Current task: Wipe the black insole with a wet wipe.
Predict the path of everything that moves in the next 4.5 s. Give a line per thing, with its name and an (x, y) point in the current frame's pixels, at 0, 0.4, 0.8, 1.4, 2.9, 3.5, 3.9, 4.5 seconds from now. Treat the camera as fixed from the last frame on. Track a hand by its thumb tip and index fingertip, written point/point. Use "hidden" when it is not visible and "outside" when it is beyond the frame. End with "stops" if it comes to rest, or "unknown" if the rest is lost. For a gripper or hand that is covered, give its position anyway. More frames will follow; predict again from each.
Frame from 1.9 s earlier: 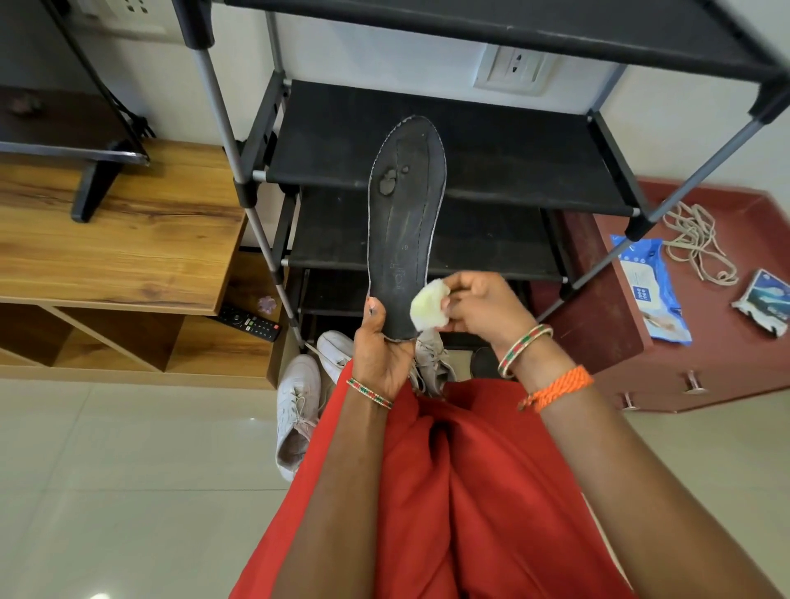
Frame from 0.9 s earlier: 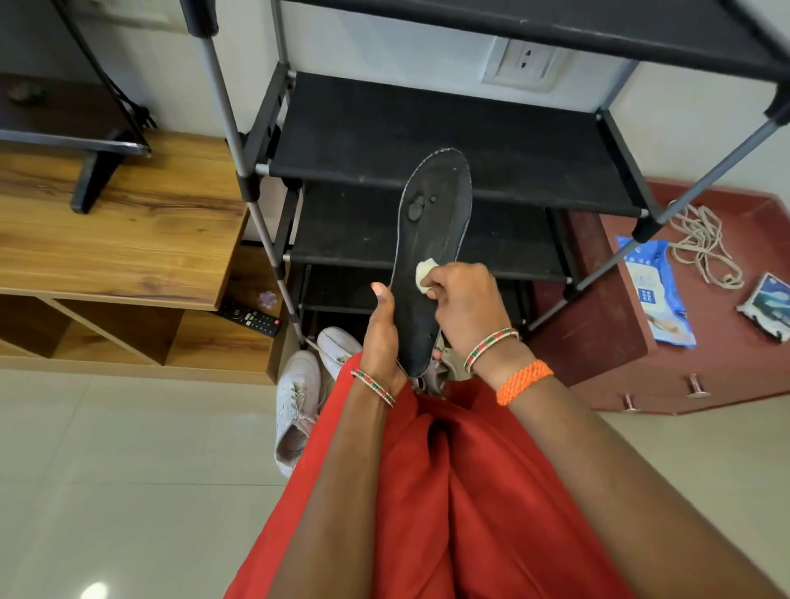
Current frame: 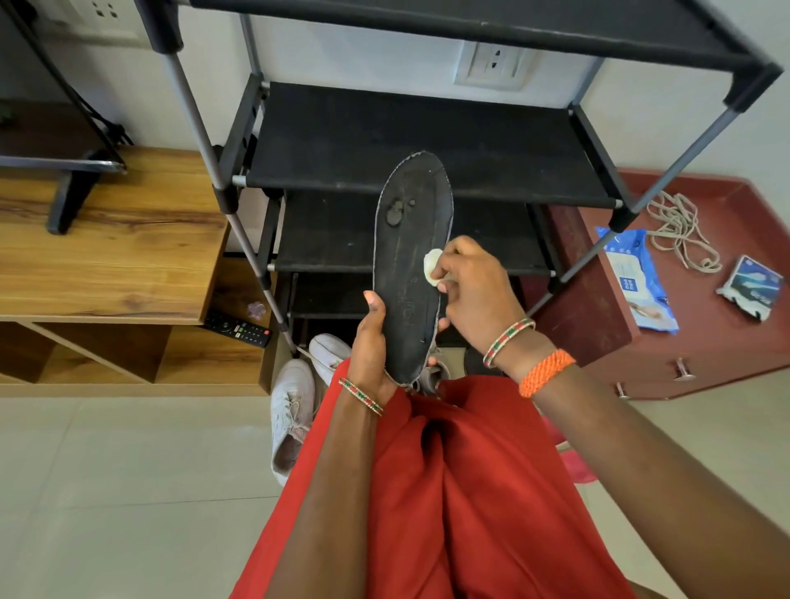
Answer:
white wet wipe: (433, 266) (421, 296) (395, 318) (430, 269) (412, 299) (402, 297) (407, 290) (408, 280)
left hand: (372, 293)/(425, 304) (375, 293)/(424, 301) (382, 290)/(420, 313) (398, 295)/(431, 302) (402, 315)/(412, 309) (398, 313)/(410, 299) (408, 302)/(416, 292) (382, 294)/(424, 295)
right hand: (453, 289)/(436, 285) (434, 314)/(421, 305) (413, 338)/(393, 334) (426, 276)/(430, 271) (428, 265)/(444, 310) (399, 313)/(407, 292) (395, 293)/(408, 311) (418, 315)/(400, 286)

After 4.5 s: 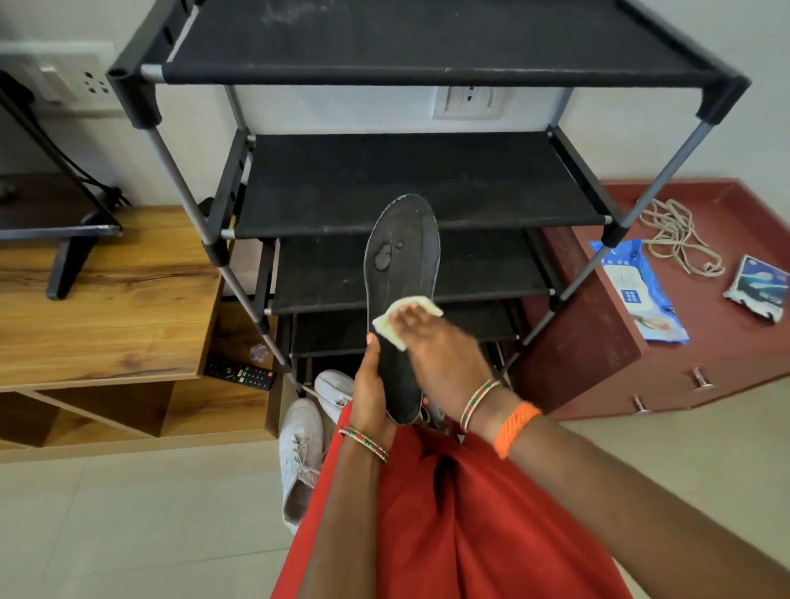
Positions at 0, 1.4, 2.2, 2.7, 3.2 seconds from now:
black insole: (400, 296) (389, 273) (406, 281) (410, 286) (415, 284)
white wet wipe: (402, 316) (396, 306) (399, 280) (401, 301) (408, 309)
left hand: (377, 333)/(420, 331) (361, 307)/(417, 299) (373, 324)/(423, 319) (388, 336)/(425, 326) (384, 339)/(427, 336)
right hand: (416, 352)/(395, 323) (370, 359)/(384, 305) (383, 313)/(388, 286) (384, 336)/(390, 301) (395, 352)/(395, 303)

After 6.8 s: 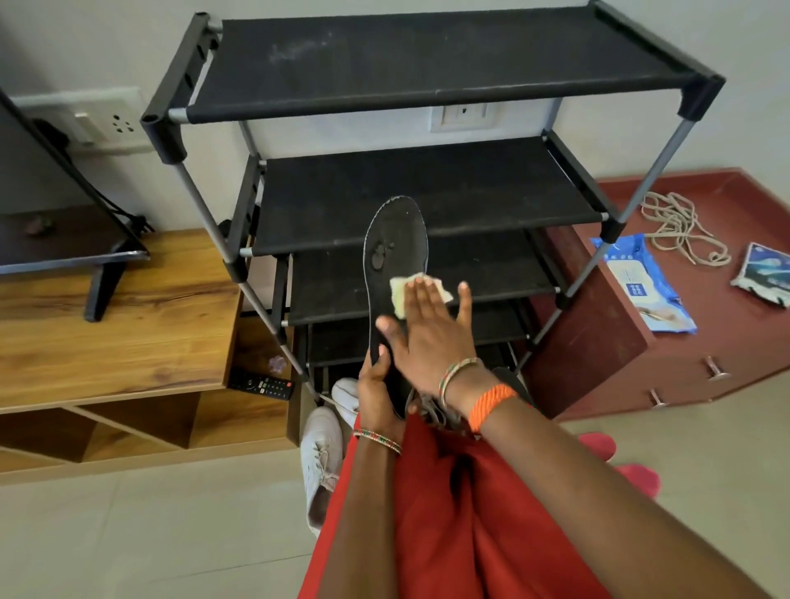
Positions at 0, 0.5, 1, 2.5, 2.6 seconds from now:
black insole: hidden (391, 291) (396, 295) (401, 360) (392, 360)
white wet wipe: (416, 291) (402, 313) (399, 321) (404, 306) (402, 333)
right hand: (384, 314)/(411, 277) (382, 347)/(392, 301) (374, 366)/(389, 314) (383, 337)/(399, 289) (378, 367)/(398, 318)

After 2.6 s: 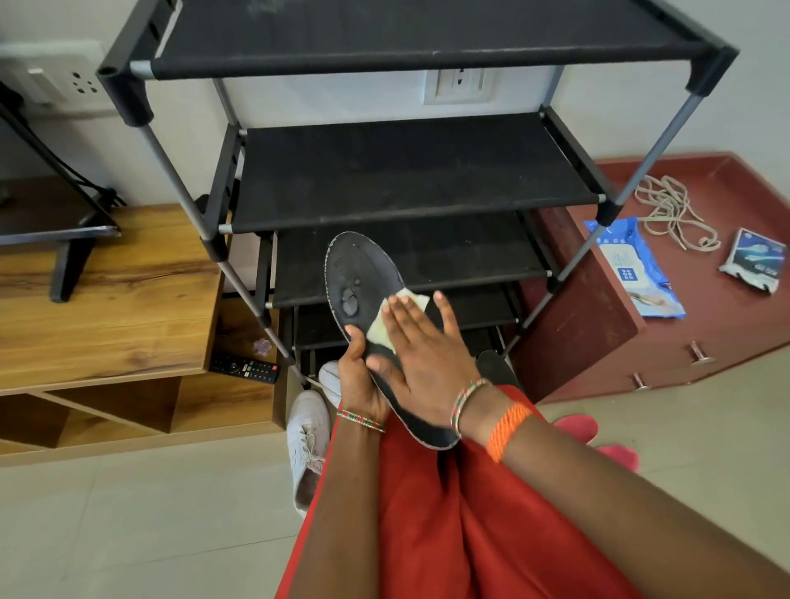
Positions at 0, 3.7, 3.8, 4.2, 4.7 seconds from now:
black insole: (381, 343) hidden (431, 402) stops
white wet wipe: (393, 316) (381, 347) (386, 337) (390, 344) (387, 334)
right hand: (368, 352)/(388, 300) (388, 344)/(377, 325) (394, 318)/(386, 310) (395, 346)/(391, 342) (393, 341)/(391, 336)

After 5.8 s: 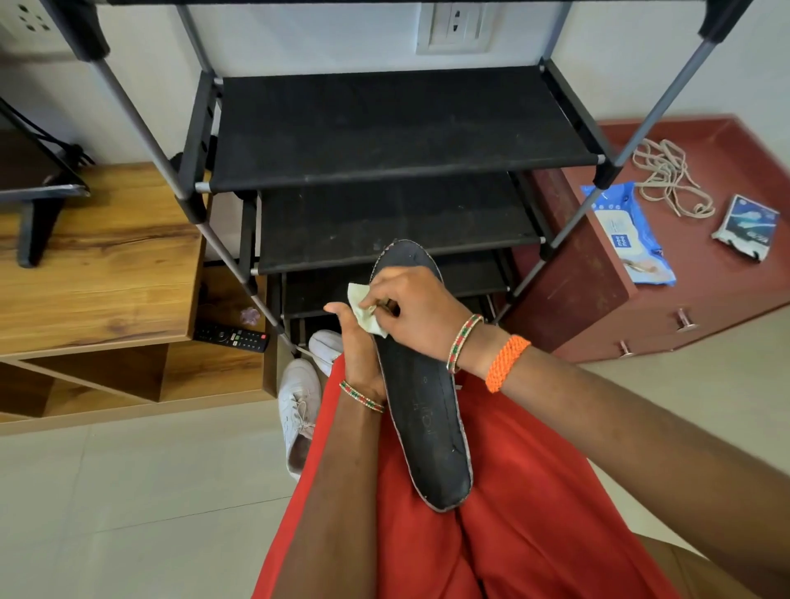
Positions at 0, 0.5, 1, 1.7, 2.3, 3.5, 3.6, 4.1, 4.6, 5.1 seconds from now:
black insole: hidden hidden (416, 370) (423, 364) (415, 364) (383, 284) (387, 242) (368, 237) (370, 234) (372, 232)
white wet wipe: (364, 308) (360, 302) (411, 200) (393, 272) (359, 263) (406, 209) (420, 174) (389, 238) (385, 255) (384, 257)
right hand: (377, 310)/(363, 306) (373, 302)/(361, 301) (430, 203)/(410, 196) (409, 288)/(394, 292) (378, 273)/(366, 275) (411, 210)/(404, 204) (427, 180)/(419, 173) (404, 231)/(389, 233) (387, 255)/(379, 254) (378, 259)/(376, 250)

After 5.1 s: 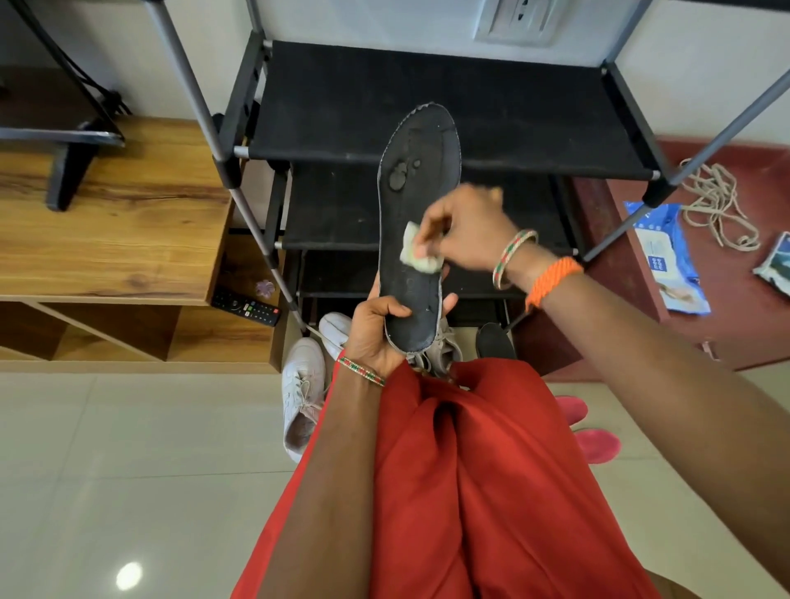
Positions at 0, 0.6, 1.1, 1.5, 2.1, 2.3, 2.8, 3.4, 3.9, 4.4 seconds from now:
black insole: (410, 222) (405, 226) (405, 228) (408, 231) (408, 230) (412, 236) (419, 236) (418, 240) (413, 249) (421, 244)
white wet wipe: (418, 249) (422, 225) (425, 231) (428, 216) (409, 262) (397, 322) (402, 330) (391, 299) (408, 213) (433, 146)
left hand: (417, 314)/(415, 246) (394, 275)/(425, 261) (389, 278)/(422, 267) (390, 281)/(427, 272) (393, 281)/(423, 276) (392, 281)/(432, 281) (393, 276)/(441, 281) (372, 279)/(433, 273) (388, 275)/(428, 274) (390, 276)/(426, 274)
right hand: (412, 251)/(411, 241) (427, 228)/(420, 223) (432, 230)/(419, 211) (439, 223)/(427, 204) (428, 263)/(406, 251) (418, 334)/(392, 320) (422, 349)/(400, 326) (407, 321)/(387, 296) (428, 217)/(405, 198) (448, 147)/(437, 135)

